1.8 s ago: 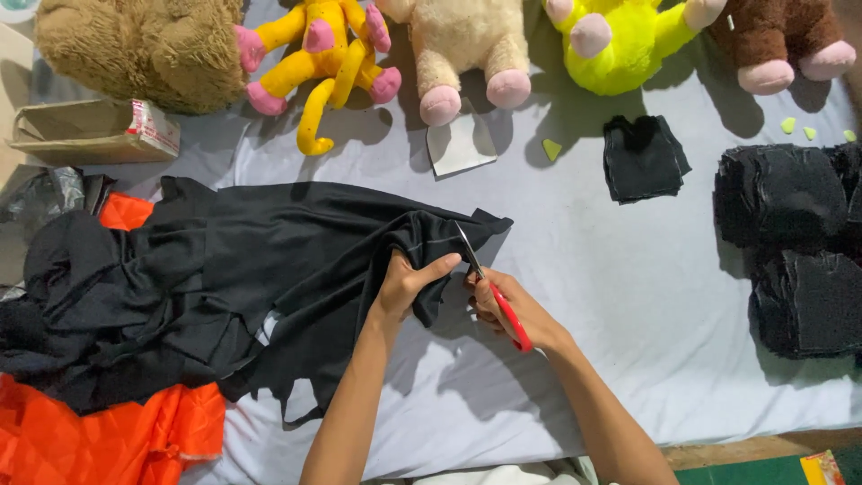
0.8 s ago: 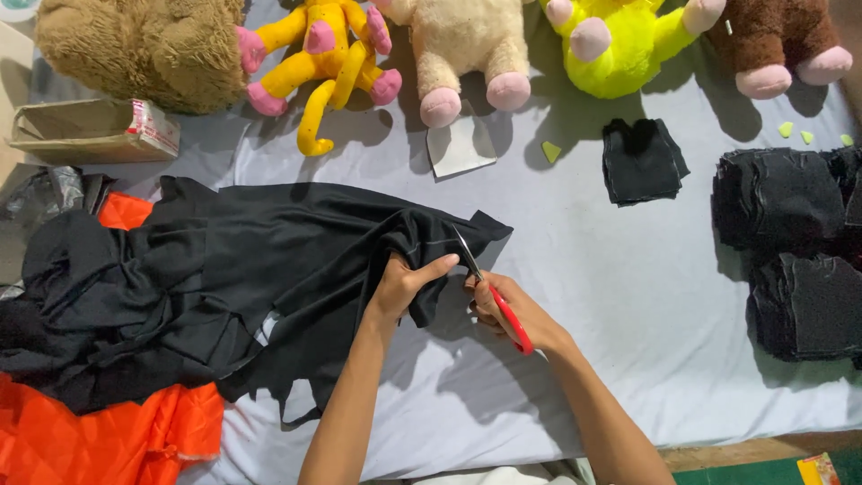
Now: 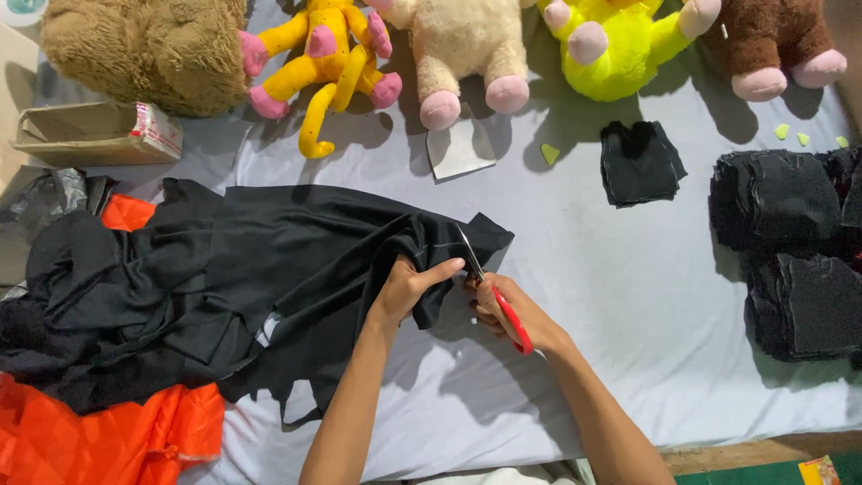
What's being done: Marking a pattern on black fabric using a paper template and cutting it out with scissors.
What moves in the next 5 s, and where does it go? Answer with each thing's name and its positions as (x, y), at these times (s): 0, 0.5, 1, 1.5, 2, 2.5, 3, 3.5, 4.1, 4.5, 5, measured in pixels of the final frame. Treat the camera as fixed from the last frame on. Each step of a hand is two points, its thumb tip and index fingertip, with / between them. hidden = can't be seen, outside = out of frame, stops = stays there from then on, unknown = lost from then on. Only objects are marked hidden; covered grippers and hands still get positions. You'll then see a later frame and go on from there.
left hand: (470, 258)/(451, 272) (468, 262)/(448, 275) (474, 258)/(454, 272) (457, 245)/(449, 238) (462, 241)/(453, 248) (470, 254)/(458, 237) (456, 269)/(444, 238) (465, 280)/(450, 263) (456, 277)/(431, 271) (461, 283)/(439, 270) (465, 290)/(441, 274)
right hand: (478, 273)/(478, 307) (473, 275)/(479, 307) (477, 275)/(479, 307) (483, 271)/(472, 301) (481, 275)/(474, 305) (477, 278)/(473, 308) (476, 286)/(481, 317) (472, 285)/(483, 315) stops

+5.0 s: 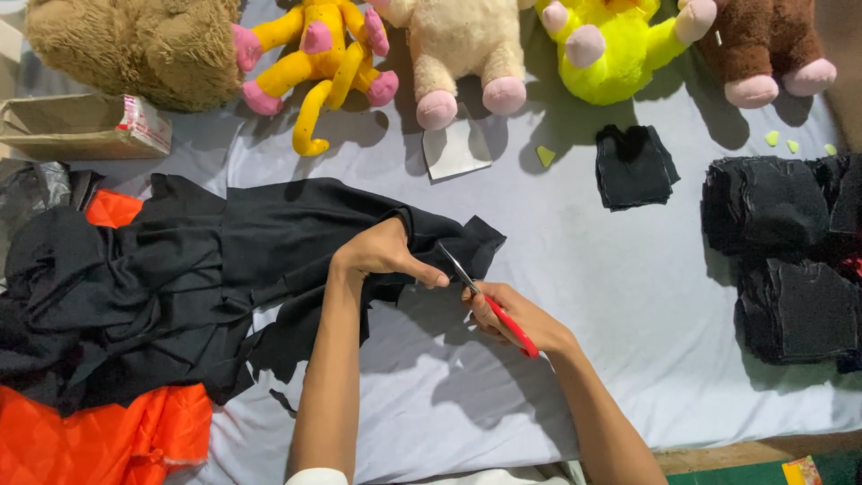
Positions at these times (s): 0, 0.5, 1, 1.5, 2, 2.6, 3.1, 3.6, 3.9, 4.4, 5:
left hand: (460, 292)/(436, 275) (454, 290)/(430, 273) (469, 293)/(439, 278) (475, 283)/(451, 257) (455, 255)/(412, 216) (460, 266)/(418, 218) (461, 269)/(421, 221) (459, 274)/(422, 224) (460, 278)/(423, 227) (459, 281)/(421, 230) (458, 288)/(444, 254)
right hand: (464, 288)/(482, 319) (465, 287)/(479, 320) (468, 283)/(478, 318) (470, 281)/(476, 314) stops

